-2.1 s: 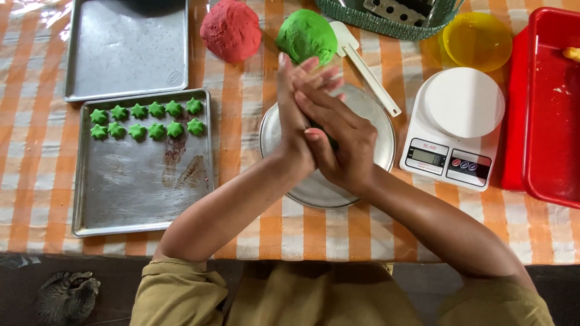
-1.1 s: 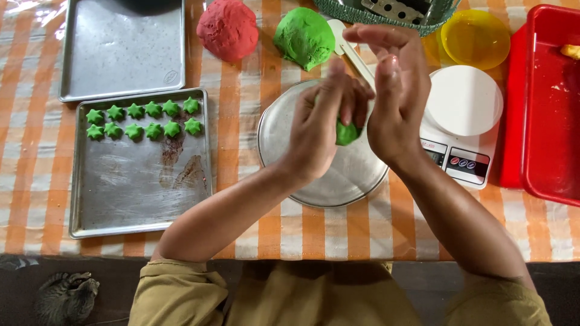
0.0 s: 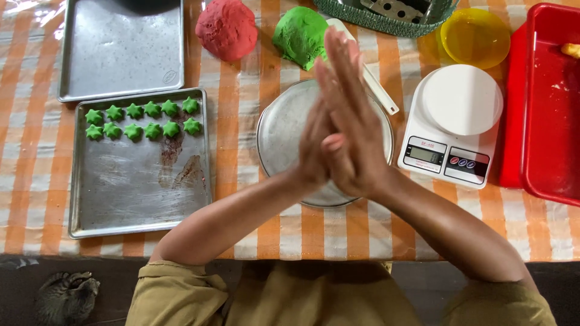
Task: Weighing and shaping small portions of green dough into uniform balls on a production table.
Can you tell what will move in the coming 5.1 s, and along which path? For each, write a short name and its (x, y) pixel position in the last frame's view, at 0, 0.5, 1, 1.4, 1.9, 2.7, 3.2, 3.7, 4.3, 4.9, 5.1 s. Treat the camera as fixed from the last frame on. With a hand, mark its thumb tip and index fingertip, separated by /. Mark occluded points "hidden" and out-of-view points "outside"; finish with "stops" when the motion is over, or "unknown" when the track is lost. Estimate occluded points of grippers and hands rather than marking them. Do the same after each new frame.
small green dough ball: hidden hidden (309, 86) (349, 133) (350, 139) (328, 135) (345, 109) (340, 97) (329, 88) (300, 56) (295, 62)
left hand: (338, 98)/(343, 51) (331, 83)/(358, 55) (317, 72)/(326, 64) (357, 83)/(367, 130) (346, 103)/(353, 83) (321, 91)/(332, 39) (334, 98)/(353, 66) (342, 70)/(357, 56) (299, 54)/(336, 50) (241, 43)/(292, 20) (257, 33)/(302, 36)
right hand: (335, 140)/(324, 60) (356, 110)/(343, 109) (320, 120)/(323, 54) (403, 62)/(373, 50) (367, 142)/(358, 47) (329, 155)/(319, 75) (353, 103)/(338, 40) (364, 44)/(353, 9) (451, 13)/(467, 14) (314, 172)/(290, 106) (352, 96)/(344, 79)

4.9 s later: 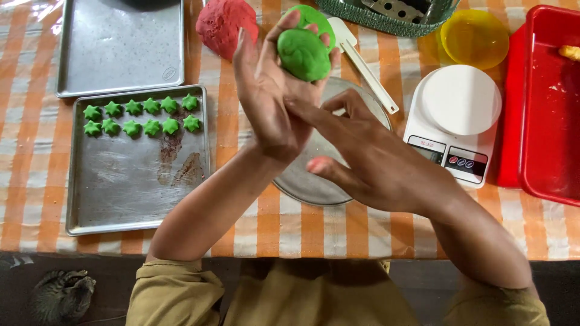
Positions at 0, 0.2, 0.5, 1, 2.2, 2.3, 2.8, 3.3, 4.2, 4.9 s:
small green dough ball: (304, 55) (299, 60) (328, 115) (361, 115) (316, 136) (322, 153) (332, 80) (356, 115) (358, 113) (314, 92)
left hand: (246, 40)/(296, 19) (262, 31)/(306, 35) (299, 72)/(321, 21) (291, 64)/(337, 43) (268, 73)/(301, 45) (263, 69)/(300, 48) (319, 74)/(341, 57) (336, 72)/(360, 41) (336, 71)/(374, 62) (315, 59)/(324, 98)
right hand: (316, 171)/(292, 104) (356, 95)/(348, 79) (321, 123)/(325, 62) (330, 95)/(329, 93) (316, 147)/(307, 93) (303, 145)/(291, 120) (330, 108)/(340, 57) (394, 77)/(407, 9) (402, 94)/(362, 79) (337, 144)/(331, 55)

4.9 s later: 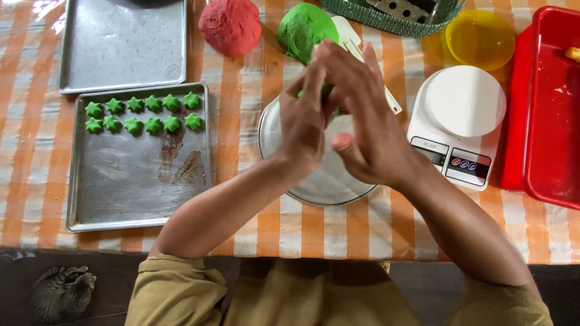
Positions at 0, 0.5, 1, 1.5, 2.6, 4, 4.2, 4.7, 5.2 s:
small green dough ball: (319, 91) (328, 121) (376, 105) (328, 91) (344, 112) (322, 117) (358, 119) (359, 113) (358, 122)
left hand: (320, 57)/(328, 97) (305, 73)/(332, 52) (314, 64)/(344, 56) (330, 56)/(361, 63) (327, 78)/(347, 38) (301, 64)/(337, 18) (341, 86)/(353, 29) (346, 84)/(362, 51) (347, 94)/(359, 62)
right hand: (342, 143)/(337, 53) (327, 132)/(318, 62) (399, 94)/(360, 101) (398, 78)/(376, 50) (357, 133)/(345, 38) (338, 142)/(333, 47) (381, 111)/(359, 11) (393, 97)/(369, 1) (387, 112)/(360, 12)

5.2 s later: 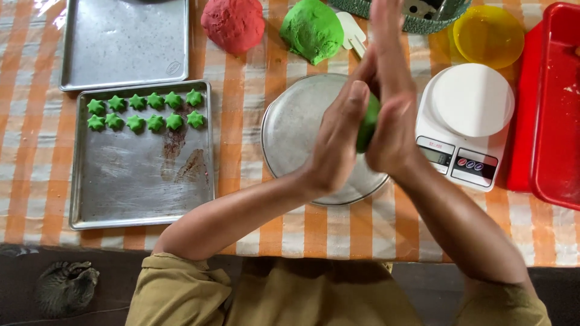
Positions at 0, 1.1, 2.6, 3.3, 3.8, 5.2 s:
small green dough ball: (367, 121) (327, 142) (333, 126) (346, 123) (341, 126) (349, 119)
left hand: (356, 92)/(368, 59) (319, 82)/(347, 40) (309, 63)/(347, 19) (336, 78)/(366, 58) (333, 88)/(344, 27) (329, 69)/(357, 21)
right hand: (400, 112)/(373, 8) (338, 192)/(335, 74) (353, 164)/(345, 46) (368, 143)/(359, 28) (381, 133)/(371, 29) (375, 131)/(368, 27)

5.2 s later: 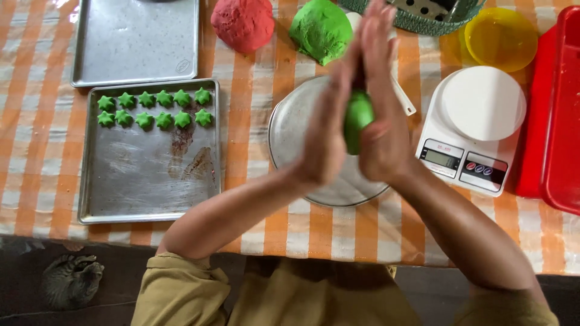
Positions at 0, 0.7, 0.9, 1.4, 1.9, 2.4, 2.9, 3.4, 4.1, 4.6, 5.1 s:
small green dough ball: (358, 120) (366, 120) (342, 119) (362, 121) (361, 123) (355, 111) (352, 112) (347, 105) (375, 112) (373, 110) (372, 116)
left hand: (340, 69)/(368, 22) (358, 81)/(375, 47) (328, 59)/(357, 18) (347, 83)/(368, 42) (343, 78)/(361, 26) (335, 72)/(352, 25) (334, 64)/(354, 28) (325, 56)/(348, 14) (360, 87)/(369, 63) (365, 91)/(373, 61) (362, 89)/(369, 58)
right hand: (385, 133)/(380, 28) (390, 136)/(386, 27) (362, 150)/(354, 52) (383, 132)/(374, 23) (387, 118)/(372, 25) (378, 112)/(361, 32) (369, 120)/(353, 30) (368, 126)/(355, 31) (416, 90)/(382, 3) (398, 100)/(382, 7) (406, 98)/(384, 7)

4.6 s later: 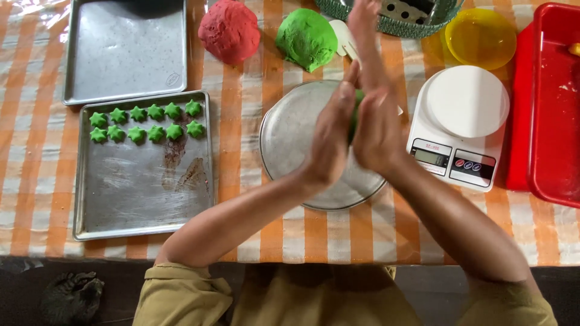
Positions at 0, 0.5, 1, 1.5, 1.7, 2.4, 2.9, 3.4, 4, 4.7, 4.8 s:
small green dough ball: (356, 113) (356, 119) (326, 98) (327, 89) (331, 95) (351, 119) (354, 111) (317, 102) (332, 109) (352, 117) (333, 119)
left hand: (348, 95)/(355, 66) (345, 94)/(352, 63) (257, 33)/(280, 8) (316, 36)/(353, 50) (343, 94)/(359, 84) (328, 86)/(335, 44) (343, 82)/(367, 68) (307, 47)/(334, 65) (342, 96)/(349, 43) (338, 99)/(362, 75) (330, 101)/(343, 65)
right hand: (375, 103)/(356, 15) (382, 101)/(359, 15) (314, 103)/(316, 73) (371, 63)/(375, 7) (356, 92)/(340, 31) (372, 124)/(351, 36) (370, 102)/(353, 23) (430, 71)/(391, 14) (354, 126)/(340, 41) (377, 115)/(360, 21) (351, 146)/(333, 48)

